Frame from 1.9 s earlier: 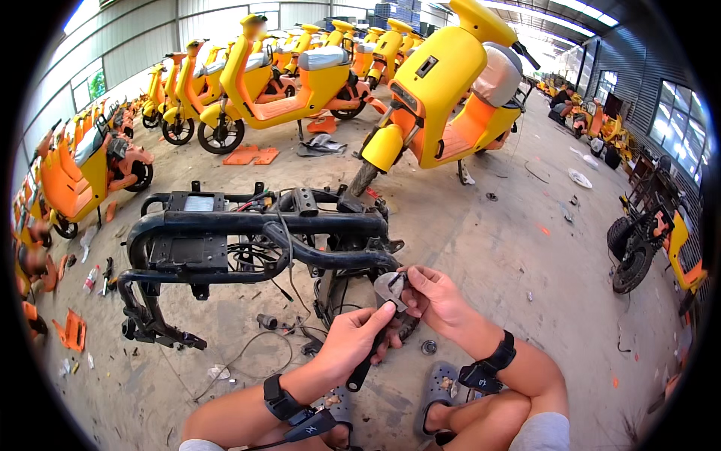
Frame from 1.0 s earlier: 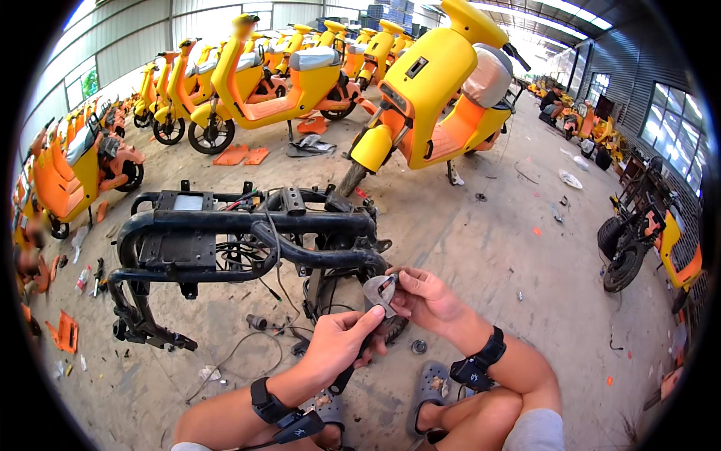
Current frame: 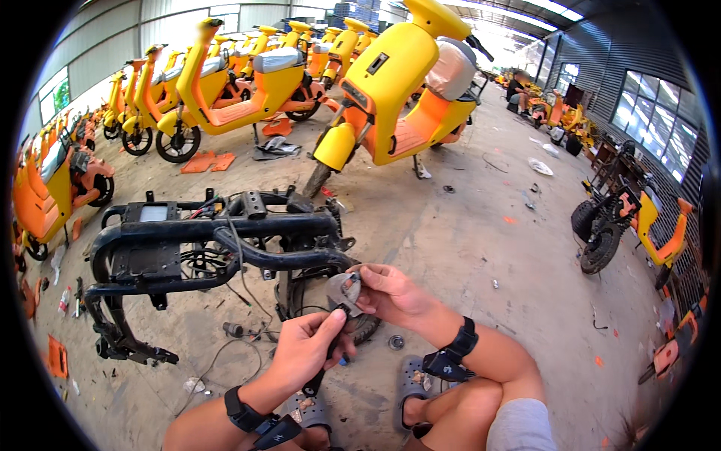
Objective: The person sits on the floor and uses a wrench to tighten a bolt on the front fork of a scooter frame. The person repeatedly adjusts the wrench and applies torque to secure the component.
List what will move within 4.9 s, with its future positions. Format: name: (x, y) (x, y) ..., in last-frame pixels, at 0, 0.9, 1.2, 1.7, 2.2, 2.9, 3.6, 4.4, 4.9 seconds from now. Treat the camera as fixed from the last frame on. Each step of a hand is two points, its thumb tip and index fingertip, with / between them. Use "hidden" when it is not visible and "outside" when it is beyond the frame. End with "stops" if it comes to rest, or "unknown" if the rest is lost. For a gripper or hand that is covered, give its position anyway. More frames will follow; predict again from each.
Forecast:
small dark hex key: (353, 278) (353, 279) (364, 282) (356, 286) (354, 293) (359, 295) (362, 300) (364, 306) (365, 307)
left hand: (339, 311)/(351, 332) (338, 314)/(348, 334) (343, 315)/(355, 331) (342, 313)/(351, 334) (342, 316)/(348, 340) (343, 319)/(351, 344) (350, 322)/(353, 343) (352, 329)/(356, 348) (352, 332)/(356, 347)
right hand: (364, 267)/(348, 276) (364, 269)/(346, 272) (374, 269)/(355, 270) (365, 275)/(347, 278) (363, 282)/(348, 284) (366, 287)/(349, 285) (369, 291)/(350, 290) (372, 295)/(353, 294) (373, 295)/(354, 297)

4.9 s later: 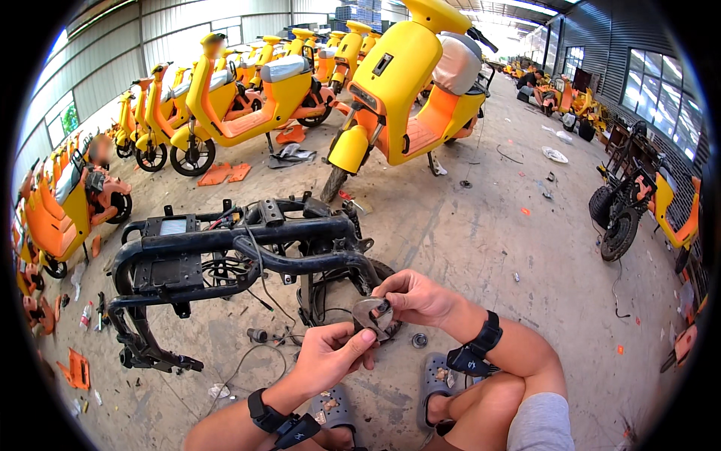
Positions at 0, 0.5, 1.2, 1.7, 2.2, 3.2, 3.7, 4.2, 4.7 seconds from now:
adjustable wrench with black handle: (351, 344) (351, 342) (350, 342) (351, 343) (351, 341) (350, 343) (349, 344) (337, 336) (335, 332)
left hand: (370, 330)/(376, 346) (369, 329)/(376, 344) (366, 328)/(373, 345) (370, 329)/(374, 345) (371, 330)/(373, 347) (377, 339)/(371, 351) (375, 340)/(363, 350) (362, 331)/(347, 344) (359, 324)/(350, 340)
right hand: (390, 294)/(372, 296) (391, 290)/(372, 296) (389, 289)/(372, 295) (392, 290)/(374, 294) (391, 291)/(374, 295) (392, 292)/(373, 298) (394, 290)/(372, 297) (394, 306)/(359, 293) (379, 310)/(356, 287)

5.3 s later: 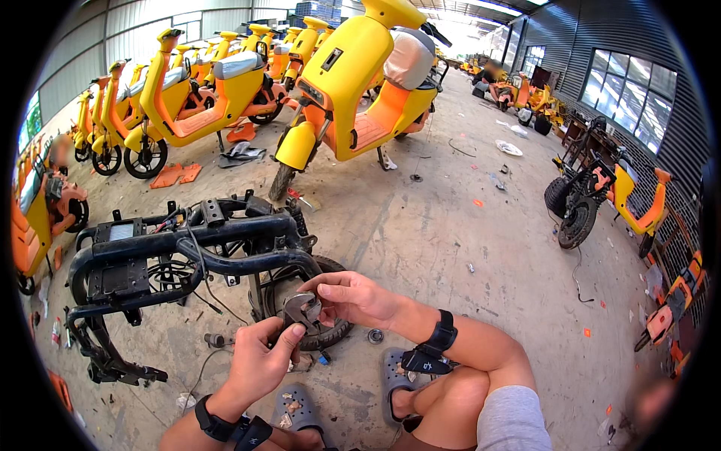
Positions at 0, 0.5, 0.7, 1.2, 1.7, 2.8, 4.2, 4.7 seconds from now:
adjustable wrench with black handle: (277, 336) (280, 337) (277, 336) (290, 340) (285, 345) (285, 347) (285, 349) (292, 348)
left hand: (301, 327)/(293, 350) (305, 326)/(302, 346) (302, 322)/(303, 338) (305, 325)/(307, 344) (287, 310)/(305, 337) (274, 310)/(296, 341) (282, 314)/(300, 340) (288, 313)/(304, 342)
right hand: (321, 286)/(300, 292) (321, 288)/(299, 295) (319, 288)/(298, 295) (326, 286)/(304, 298) (333, 278)/(305, 294) (315, 287)/(308, 307) (312, 300)/(307, 285) (314, 289)/(312, 300)

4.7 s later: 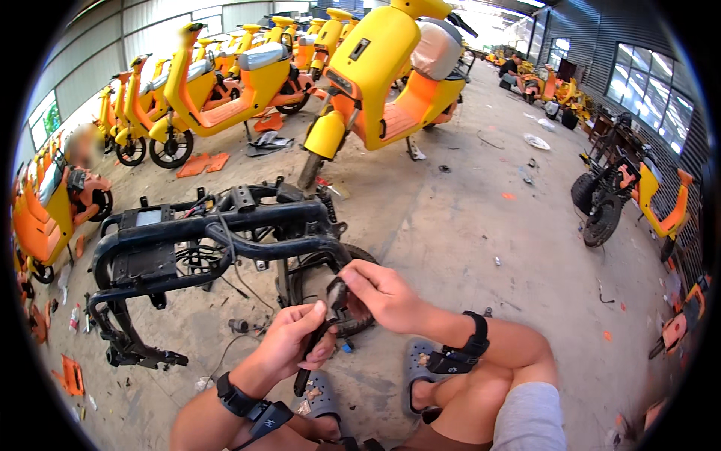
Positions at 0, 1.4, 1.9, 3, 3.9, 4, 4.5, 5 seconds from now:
small dark hex key: (339, 282) (338, 278) (335, 277) (352, 298) (350, 297) (354, 310) (392, 357) (385, 350)
left hand: (316, 298)/(331, 327) (315, 298)/(330, 326) (320, 299)/(331, 325) (339, 320)/(332, 340) (322, 307)/(328, 326) (316, 303)/(323, 324) (326, 310)/(327, 318) (316, 307)/(319, 314)
right hand: (344, 275)/(342, 286) (344, 269)/(337, 291) (344, 264)/(339, 288) (351, 266)/(338, 303) (350, 288)/(356, 307) (353, 315)/(364, 325) (392, 366)/(395, 360) (388, 357)/(390, 351)

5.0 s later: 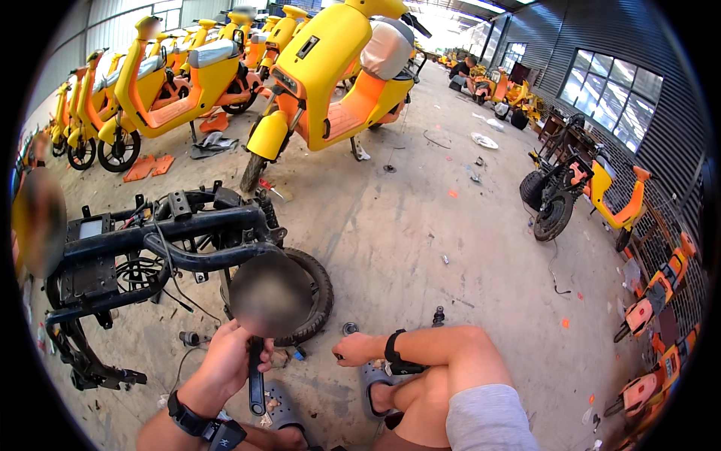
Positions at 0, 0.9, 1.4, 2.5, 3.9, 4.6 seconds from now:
adjustable wrench with black handle: (256, 352) (284, 355) (274, 356) (268, 362) (261, 361) (261, 362)
small dark hex key: (339, 356) (310, 241) (273, 232) (266, 241) (258, 238) (257, 239)
left hand: (261, 319)/(264, 326) (295, 322)/(296, 333) (289, 324)/(290, 333) (283, 329)/(282, 336) stops
right hand: (342, 363)/(343, 357) (308, 249)/(300, 236) (270, 236)/(274, 224) (260, 246)/(268, 236) (256, 243)/(270, 251) (256, 239)/(269, 251)

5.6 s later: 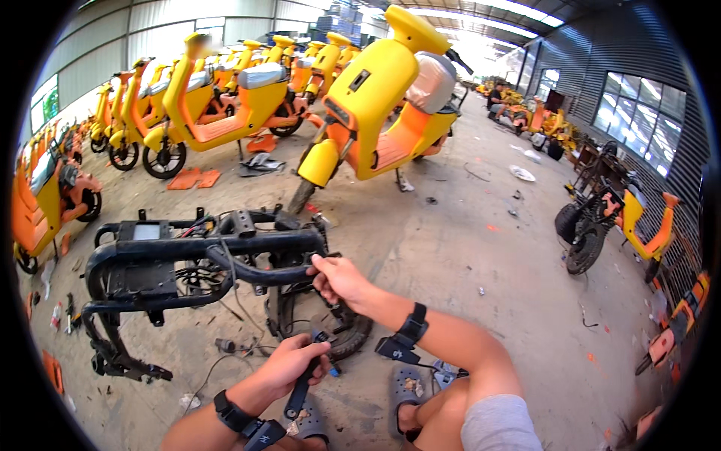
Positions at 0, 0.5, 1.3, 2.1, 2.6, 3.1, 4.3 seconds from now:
right hand: (317, 257)/(311, 274) (318, 257)/(310, 275) (311, 258)/(315, 276) (314, 269)/(331, 268) stops

